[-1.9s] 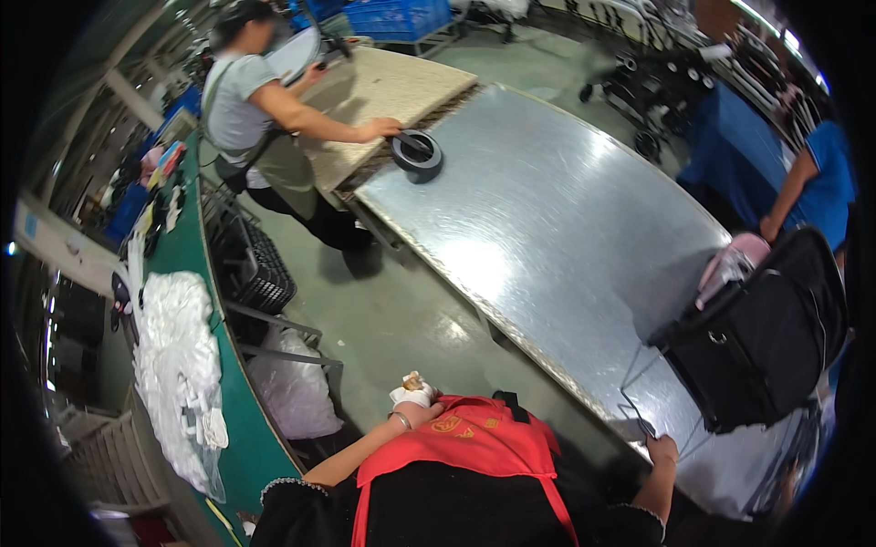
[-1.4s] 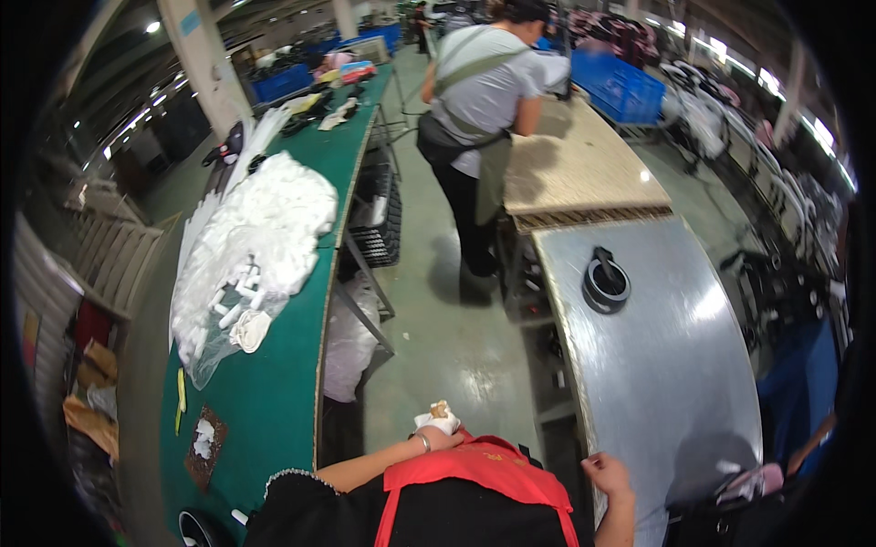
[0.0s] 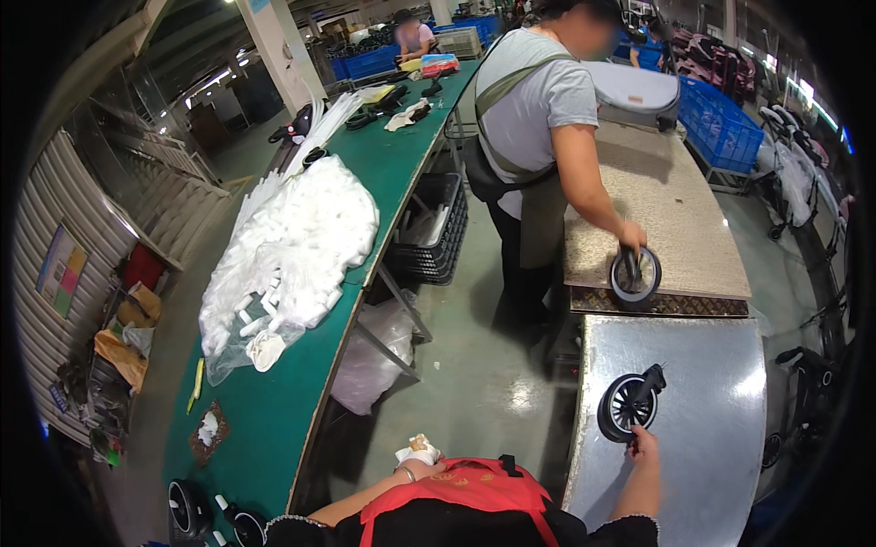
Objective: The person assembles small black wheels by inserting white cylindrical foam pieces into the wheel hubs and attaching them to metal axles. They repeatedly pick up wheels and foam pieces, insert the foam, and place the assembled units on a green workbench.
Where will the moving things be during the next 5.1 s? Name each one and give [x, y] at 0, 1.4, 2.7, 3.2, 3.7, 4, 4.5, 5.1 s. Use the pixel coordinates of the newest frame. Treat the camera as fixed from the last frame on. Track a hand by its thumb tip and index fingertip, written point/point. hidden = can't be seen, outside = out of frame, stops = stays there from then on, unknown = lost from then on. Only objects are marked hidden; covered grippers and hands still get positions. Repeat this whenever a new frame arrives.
black caster wheel with fork: [631, 405] [345, 462] [208, 490] [143, 429] [145, 433] [157, 436] [178, 428] [139, 424]
black caster wheel with fork: [634, 272] [631, 384] [307, 409] [227, 391] [220, 379] [221, 371] [237, 362] [212, 388]
left hand: [444, 465]/[443, 461] [298, 414]/[341, 423] [244, 499]/[261, 487] [249, 487]/[263, 475] [245, 486]/[258, 471] [228, 465]/[242, 450] [219, 445]/[228, 433] [207, 459]/[206, 444]
right hand: [632, 426]/[635, 434] [640, 353]/[667, 345] [273, 409]/[283, 430] [214, 388]/[220, 419] [207, 377]/[215, 413] [219, 378]/[210, 397] [238, 359]/[228, 387] [218, 380]/[214, 421]

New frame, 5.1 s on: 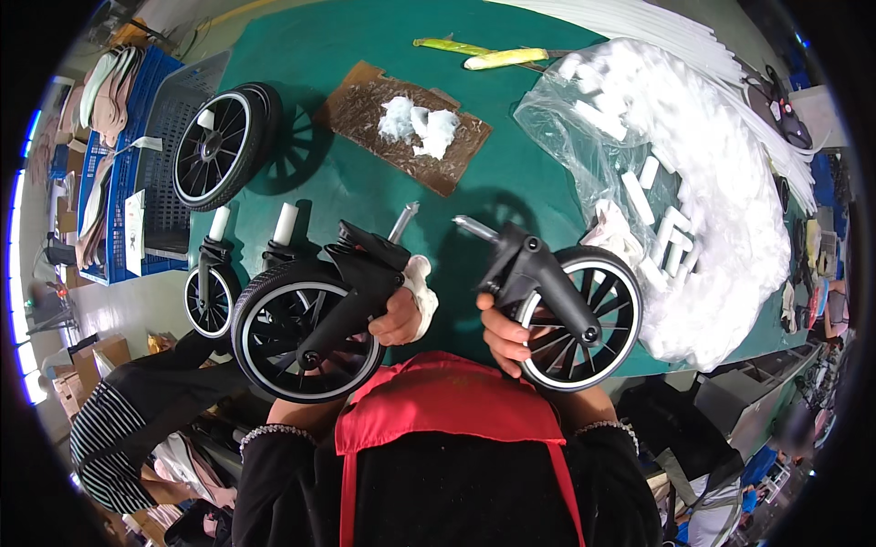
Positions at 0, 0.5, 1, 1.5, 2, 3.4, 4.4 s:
black caster wheel with fork: [318, 323] [307, 376] [379, 321] [391, 332] [398, 330] [389, 332] [363, 337]
black caster wheel with fork: [568, 312] [558, 363] [516, 342] [481, 334] [492, 317] stops
large black spoked wheel: hidden hidden hidden hidden [783, 333] [738, 258] [470, 97]
left hand: [366, 258]/[408, 282] [361, 311]/[379, 338] [400, 265]/[368, 247] [417, 294]/[383, 256] [411, 300]/[381, 262] [401, 298]/[371, 268] [398, 303]/[376, 277]
right hand: [578, 277]/[482, 301] [568, 309]/[479, 310] [509, 324]/[551, 286] [471, 313]/[520, 279] [645, 221]/[655, 219] [733, 273]/[727, 268] [530, 127]/[508, 126]

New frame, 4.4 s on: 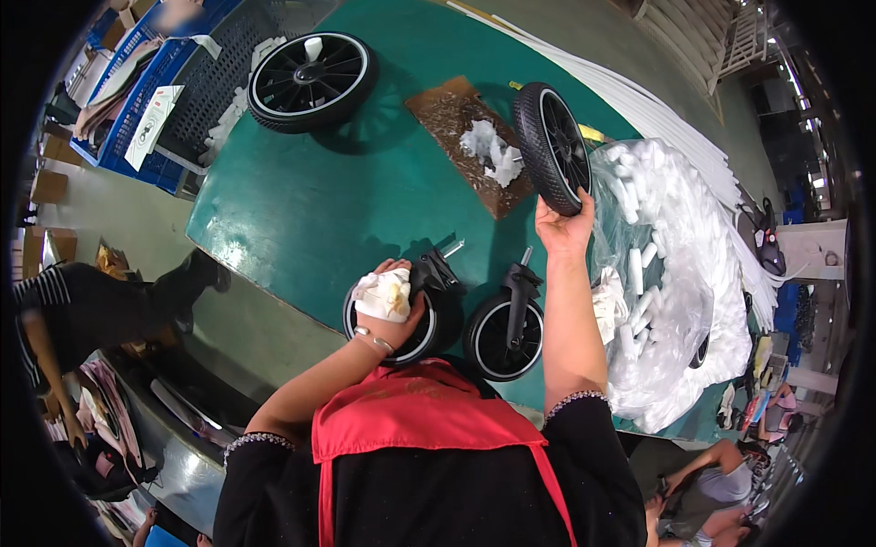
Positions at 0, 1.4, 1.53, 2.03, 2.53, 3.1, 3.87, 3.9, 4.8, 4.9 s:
black caster wheel with fork: [398, 313] [417, 330] [417, 327] [406, 318] [397, 308] [417, 320] [423, 326] stops
large black spoked wheel: [553, 148] [319, 229] stops
large black spoked wheel: [699, 350] [699, 350] [699, 350] [699, 350] [702, 328] [749, 353] [348, 162] [336, 165] [353, 183] [402, 169]
left hand: [420, 296]/[409, 265] [453, 313]/[451, 287] [449, 316]/[449, 285] [406, 300]/[412, 273] [390, 306]/[374, 268] [413, 368]/[400, 335] [293, 355]/[276, 328] [288, 356]/[271, 329] [276, 336]/[260, 308] [280, 337]/[266, 311]
right hand: [582, 189]/[565, 181] [373, 274]/[359, 261] [396, 280]/[388, 265] [622, 368]/[628, 363] [683, 359]/[695, 350] [729, 370]/[732, 370] [386, 251]/[395, 230] [370, 247]/[378, 226] [395, 268]/[395, 246] [418, 261]/[437, 243]

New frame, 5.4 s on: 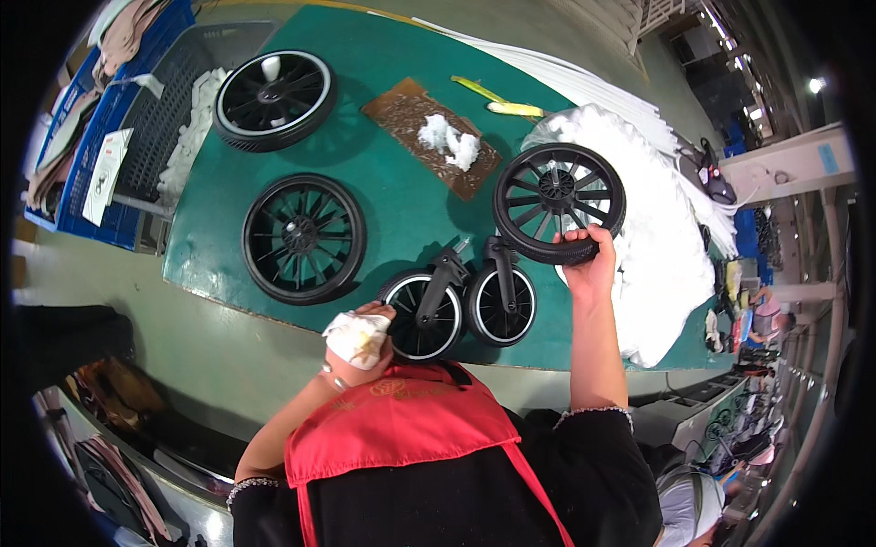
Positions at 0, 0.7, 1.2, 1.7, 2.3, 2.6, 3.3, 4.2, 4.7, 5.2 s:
black caster wheel with fork: [423, 310] [396, 306] [393, 308] [410, 309] [408, 309] [407, 309] [408, 316] [418, 314] stops
large black spoked wheel: [558, 202] [556, 243] [553, 251] stops
white foam sleeve: hidden hidden [596, 202] [609, 221] [588, 243] [572, 243] [581, 243] stops
white foam sleeve: hidden hidden hidden hidden hidden hidden [611, 233] [439, 185] [294, 225] [304, 227]
left hand: [390, 342]/[396, 313] [432, 325]/[439, 293] [429, 330]/[433, 294] [436, 321]/[444, 288] [423, 305]/[424, 274] [418, 303]/[416, 270] [412, 309]/[413, 279] [362, 349]/[353, 322] [297, 398]/[282, 380] [285, 380]/[271, 362]
right hand: [592, 227]/[590, 230] [572, 273]/[552, 279] [589, 202]/[596, 198] [594, 228]/[597, 216] [579, 249]/[581, 237] [561, 250]/[563, 240] [607, 250]/[616, 230] [437, 198]/[430, 167] [322, 214]/[303, 213] [285, 220]/[315, 204]

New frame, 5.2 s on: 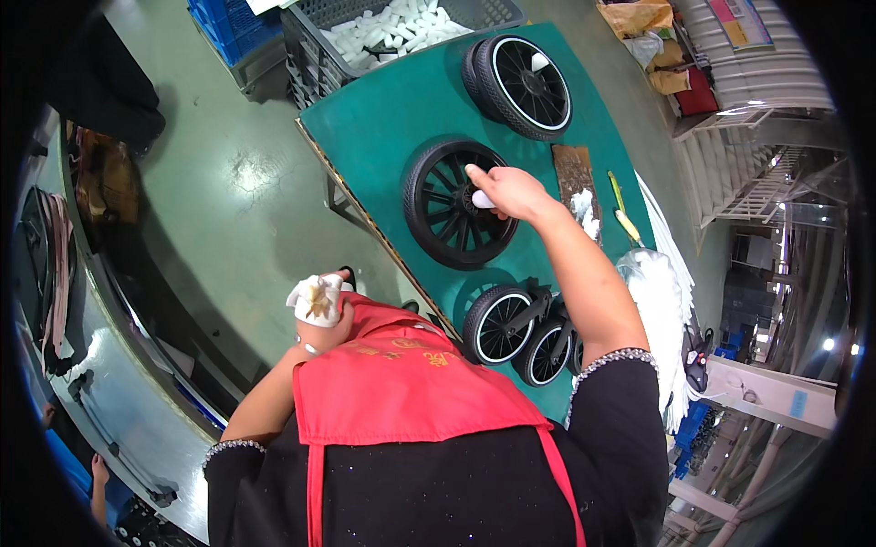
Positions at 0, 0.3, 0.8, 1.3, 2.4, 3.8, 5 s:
black caster wheel with fork: [502, 323] [502, 323] [502, 323] [502, 323] [477, 316] [504, 423] [473, 316]
white foam sleeve: hidden hidden hidden hidden hidden [596, 395] [520, 263]
left hand: [343, 301]/[346, 276] [339, 302]/[339, 277] [372, 288]/[380, 265] [403, 303]/[420, 284] [498, 310]/[491, 266] [534, 417]/[540, 388] [485, 292]/[505, 253]
right hand: [471, 180]/[490, 187] [489, 214]/[492, 193] [492, 229]/[503, 181] [541, 271]/[560, 244] [625, 387]/[625, 391] [586, 409]/[592, 388] [593, 376]/[602, 370]

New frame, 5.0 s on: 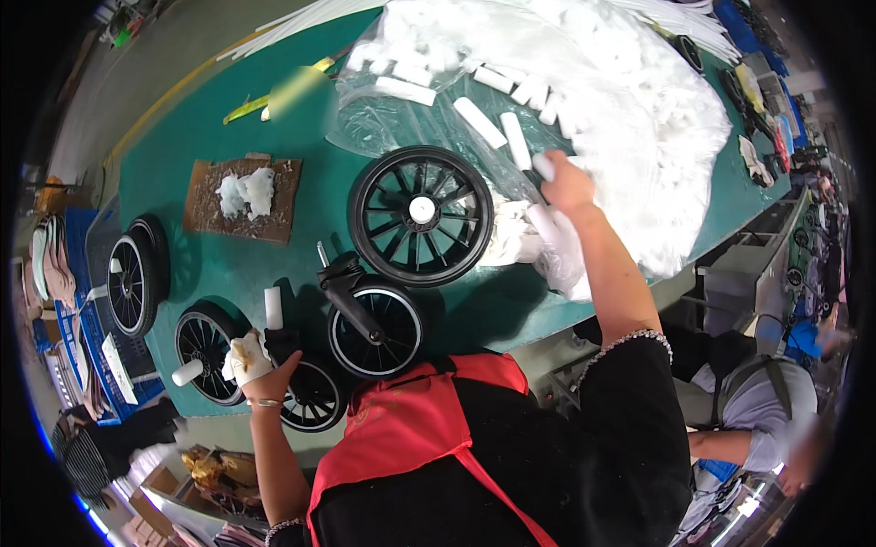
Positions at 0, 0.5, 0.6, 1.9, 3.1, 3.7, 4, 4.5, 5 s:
black caster wheel with fork: [301, 386] [296, 384] [296, 384] [296, 384] [296, 384] [296, 384] [296, 384] [298, 384] [333, 349]
black caster wheel with fork: [372, 324] [382, 323] [372, 318] [330, 484] [370, 457] [344, 451] [336, 364] [403, 313] [405, 307]
white foam sleeve: [274, 308] [271, 306] [271, 306] [271, 306] [271, 306] [271, 306] [271, 306] [271, 307] [273, 287]
white foam sleeve: [545, 167] [541, 169] [522, 195] [370, 392] [340, 397] [274, 370] [248, 325] [324, 263] [329, 254]
left hand: [292, 355]/[255, 331] [378, 289]/[320, 284] [371, 280]/[320, 275] [314, 456]/[340, 407] [342, 425]/[360, 412] [287, 410]/[312, 393] [281, 347]/[298, 341] [338, 368]/[300, 348] [316, 383]/[310, 382]
right hand: [546, 182]/[551, 157] [540, 181]/[532, 163] [522, 213]/[516, 185] [375, 408]/[354, 384] [344, 414]/[332, 388] [343, 408]/[341, 396] [354, 310]/[342, 328] [432, 315]/[435, 299] [428, 294]/[421, 269]

